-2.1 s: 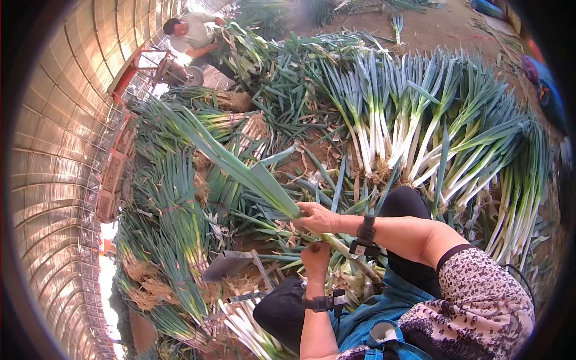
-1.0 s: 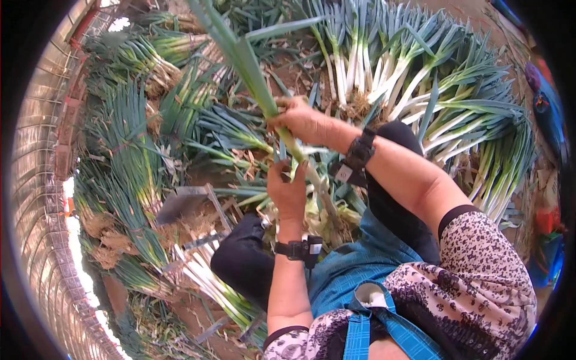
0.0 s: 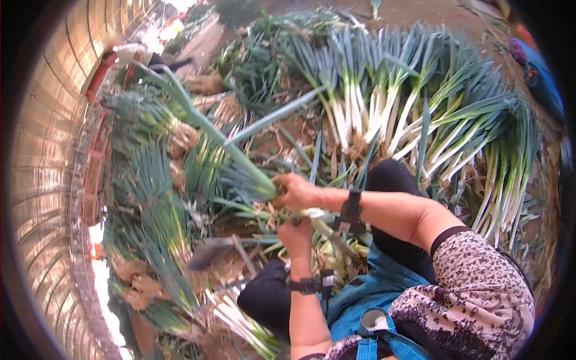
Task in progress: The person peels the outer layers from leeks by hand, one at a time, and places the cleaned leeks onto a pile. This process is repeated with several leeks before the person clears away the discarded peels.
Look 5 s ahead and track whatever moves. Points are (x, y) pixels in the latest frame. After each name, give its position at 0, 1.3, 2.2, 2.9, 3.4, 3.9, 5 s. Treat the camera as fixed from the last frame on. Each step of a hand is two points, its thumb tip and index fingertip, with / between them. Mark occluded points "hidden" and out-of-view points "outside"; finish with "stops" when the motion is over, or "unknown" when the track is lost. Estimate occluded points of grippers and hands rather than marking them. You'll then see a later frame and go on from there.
long leek with a bent side leaf: (268, 187) (287, 118) (320, 148) (296, 172) (300, 171) (339, 123) (343, 147)
left hand: (304, 216)/(299, 221) (318, 223)/(316, 220) (338, 223)/(340, 227) (314, 210)/(323, 208) (326, 233)/(323, 232) (332, 249)/(334, 251) (307, 255)/(321, 250)
right hand: (273, 207)/(271, 189) (275, 140)/(276, 121) (309, 144)/(303, 149) (290, 169)/(282, 175) (284, 164)/(281, 167) (324, 94)/(320, 103) (326, 110)/(321, 118)

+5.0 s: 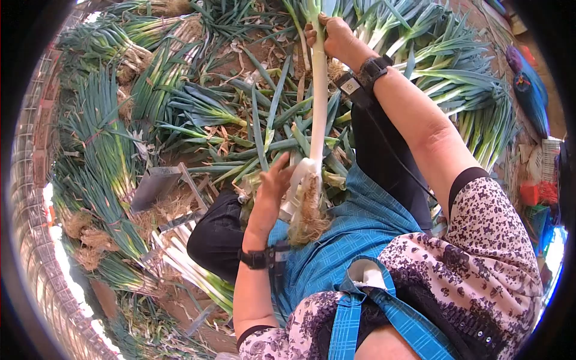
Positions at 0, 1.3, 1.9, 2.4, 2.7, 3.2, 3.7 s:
long leek with a bent side leaf: (320, 67) (339, 68) (352, 52) (371, 58) (367, 42) (368, 48) (368, 48)
left hand: (279, 171)/(295, 167) (294, 197)/(327, 202) (299, 170)/(281, 147) (277, 229)/(281, 227) (290, 194)/(259, 173) (273, 146)/(257, 138) (287, 156)/(287, 158)
right hand: (319, 15)/(310, 22) (338, 27)/(339, 29) (370, 2)/(363, 5) (380, 25)/(376, 27) (371, 7)/(372, 4) (310, 7)/(308, 5) (249, 131)/(253, 128)

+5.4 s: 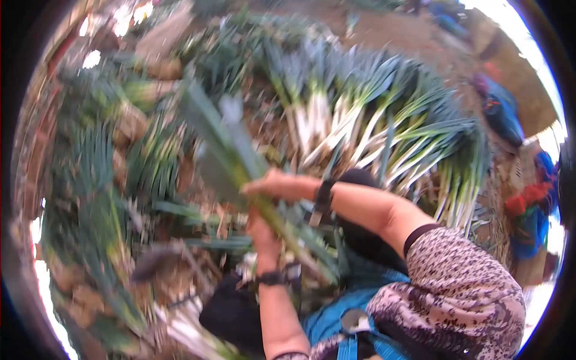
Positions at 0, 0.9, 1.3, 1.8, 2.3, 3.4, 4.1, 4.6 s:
thick leek with broad fanned leaves: (254, 193) (262, 189) (258, 164) (268, 169) (273, 178) (261, 200) (268, 192) (274, 174)
left hand: (253, 205)/(261, 202) (273, 200)/(267, 203) (302, 256)/(298, 256) (272, 198)/(276, 197) (286, 207)/(287, 210) (301, 254)/(297, 253) (283, 216)/(280, 219) (271, 269)/(274, 271)
right hand: (248, 192)/(258, 195) (255, 178)/(251, 177) (249, 160)/(249, 157) (257, 145)/(249, 151) (259, 151)/(251, 165) (241, 171)/(233, 187) (250, 169)/(245, 168) (262, 141)/(256, 144)

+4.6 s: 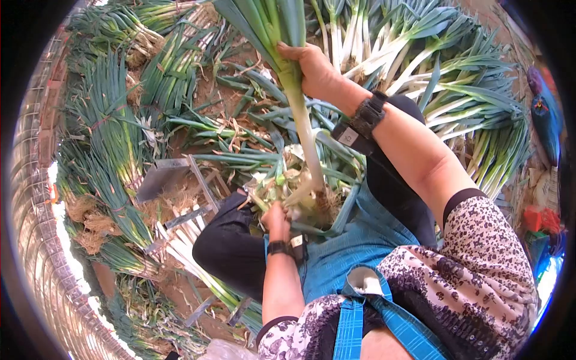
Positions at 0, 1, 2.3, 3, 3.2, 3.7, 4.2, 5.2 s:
thick leek with broad fanned leaves: (292, 88) (292, 92) (264, 108) (271, 95) (275, 98) (300, 84) (336, 71) (336, 79)
left hand: (277, 193)/(279, 196) (283, 124)/(281, 126) (259, 136)/(258, 140) (281, 139)/(271, 138) (273, 129)/(273, 129) (287, 145)/(311, 144) (302, 217)/(303, 217) (325, 152)/(313, 153)
right hand: (277, 46)/(270, 49) (274, 50)/(269, 57) (245, 100)/(268, 52) (251, 84)/(274, 41) (254, 81)/(275, 41) (285, 30)/(285, 28) (342, 9)/(327, 15) (336, 25)/(345, 30)

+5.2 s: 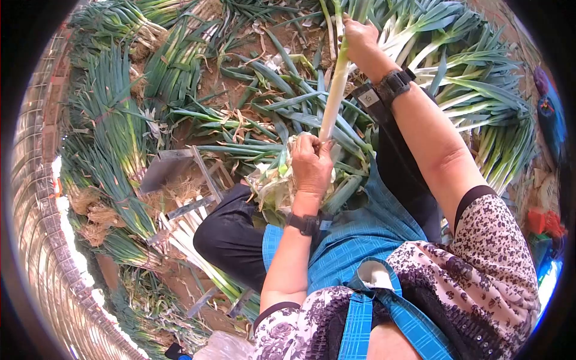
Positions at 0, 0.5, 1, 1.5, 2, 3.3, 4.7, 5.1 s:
thick leek with broad fanned leaves: (341, 68) (332, 69) (347, 62) (351, 61) (337, 60) (359, 56) (416, 53) (416, 53)
slender leek with dry brown skin: (222, 122) (222, 122) (222, 122) (222, 122) (222, 122) (222, 122) (204, 106) (253, 139)
left hand: (329, 142)/(317, 143) (322, 151)/(314, 153) (293, 199)/(286, 202) (320, 162)/(328, 157) (287, 209)/(280, 205) (269, 166)/(269, 167) (219, 139)/(224, 144) (234, 128)/(243, 125)
right hand: (341, 15)/(350, 21) (332, 20)/(349, 21) (369, 41)/(372, 26) (363, 12)/(358, 14) (333, 21)/(342, 17) (371, 2)/(376, 13) (228, 115)/(232, 108) (265, 168)/(279, 162)

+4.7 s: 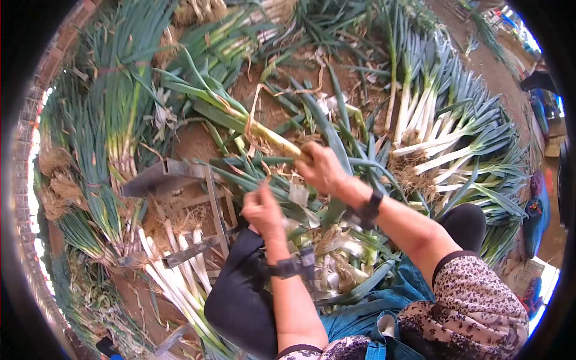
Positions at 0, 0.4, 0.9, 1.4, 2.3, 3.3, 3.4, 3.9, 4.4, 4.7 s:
slender leek with dry brown skin: (265, 134) (321, 210) (327, 211) (348, 206) (367, 204) (434, 161) (439, 159) (430, 174) (428, 181) (414, 186)
left hand: (270, 187)/(271, 194) (310, 189)/(317, 187) (317, 201)/(327, 197) (337, 209)/(344, 204) (368, 212)/(360, 200) (430, 203)/(418, 204) (428, 206)/(417, 203) (414, 209)/(405, 208) (342, 251)/(337, 254) (416, 225)/(406, 213)
right hand: (300, 165)/(306, 157) (347, 261)/(353, 250) (340, 233)/(337, 235) (348, 187)/(344, 178) (405, 206)/(401, 192) (447, 164)/(440, 160) (455, 171)/(446, 165) (443, 164)/(432, 159) (436, 157)/(424, 144) (415, 173)/(410, 148)

